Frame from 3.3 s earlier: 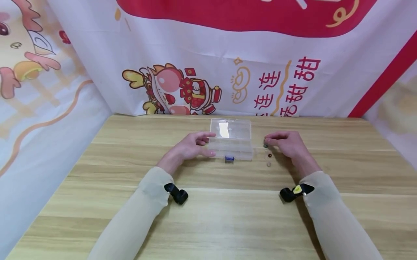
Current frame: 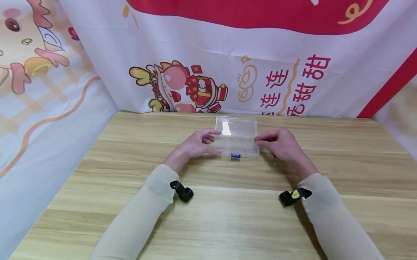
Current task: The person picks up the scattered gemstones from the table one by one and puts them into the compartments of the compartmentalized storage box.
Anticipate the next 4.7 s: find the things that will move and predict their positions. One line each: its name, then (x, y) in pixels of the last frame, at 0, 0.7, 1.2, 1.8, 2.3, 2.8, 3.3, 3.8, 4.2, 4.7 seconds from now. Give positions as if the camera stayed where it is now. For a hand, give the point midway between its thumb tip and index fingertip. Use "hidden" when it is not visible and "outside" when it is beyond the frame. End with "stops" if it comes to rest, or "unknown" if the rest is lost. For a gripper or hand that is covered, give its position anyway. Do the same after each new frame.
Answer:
right hand: (252, 142) (253, 141) (252, 141) (252, 141) (253, 140) (265, 136) (273, 139) (270, 143) (270, 145) (268, 141)

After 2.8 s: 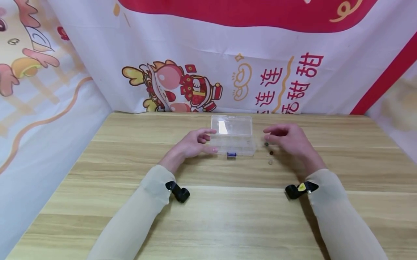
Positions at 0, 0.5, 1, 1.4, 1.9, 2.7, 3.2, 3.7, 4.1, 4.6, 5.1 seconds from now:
translucent whitish gemstone: hidden (270, 145) (270, 145) (269, 143) (267, 140) (260, 138) (257, 138) (252, 138) (247, 138) (244, 138) (243, 139)
right hand: (260, 134) (268, 137) (265, 142) (265, 143) (263, 140) (256, 138) (253, 138) (249, 138) (245, 139) stops

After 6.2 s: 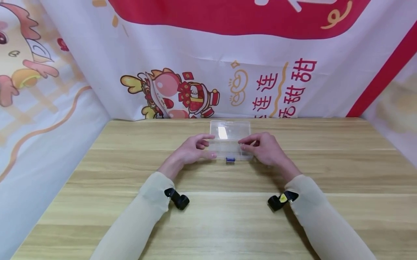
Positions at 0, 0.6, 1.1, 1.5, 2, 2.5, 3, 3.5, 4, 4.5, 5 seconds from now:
right hand: (237, 145) (237, 145) (238, 144) (245, 139) (256, 137) (261, 144) (261, 147) stops

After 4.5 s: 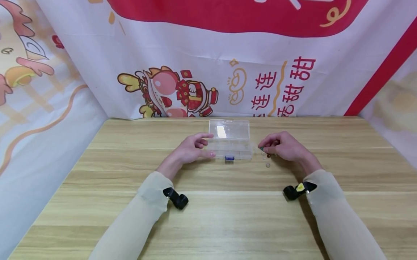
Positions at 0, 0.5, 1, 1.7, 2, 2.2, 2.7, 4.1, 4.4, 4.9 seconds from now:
green gemstone: (262, 148) (261, 147) (261, 144) (258, 143) (258, 142) (257, 142) (256, 142) (253, 142) (251, 141) (248, 141)
right hand: (259, 148) (258, 146) (258, 144) (256, 142) (254, 142) (254, 142) (253, 142) (250, 142) (249, 141) (246, 141)

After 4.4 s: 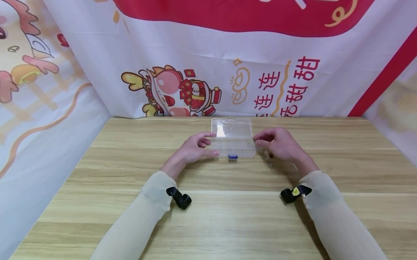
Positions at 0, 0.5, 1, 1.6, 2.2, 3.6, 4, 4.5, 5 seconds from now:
green gemstone: (254, 141) (251, 141) (248, 141) (243, 141) (237, 142) (228, 144) stops
right hand: (251, 141) (249, 140) (245, 140) (241, 140) (234, 140) (232, 140) (245, 136) (258, 136) (262, 146)

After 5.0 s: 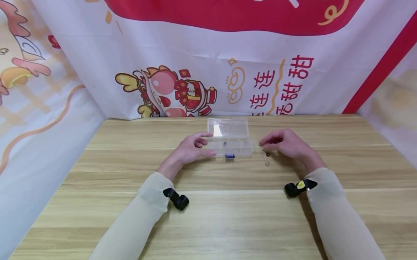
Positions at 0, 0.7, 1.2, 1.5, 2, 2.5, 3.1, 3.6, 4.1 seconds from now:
pale cream gemstone: (263, 151) (261, 150) (261, 151) (260, 150) (260, 143) (258, 141) (256, 139) (254, 139) (252, 139)
right hand: (258, 145) (257, 150) (257, 151) (256, 149) (257, 142) (254, 139) (252, 138) stops

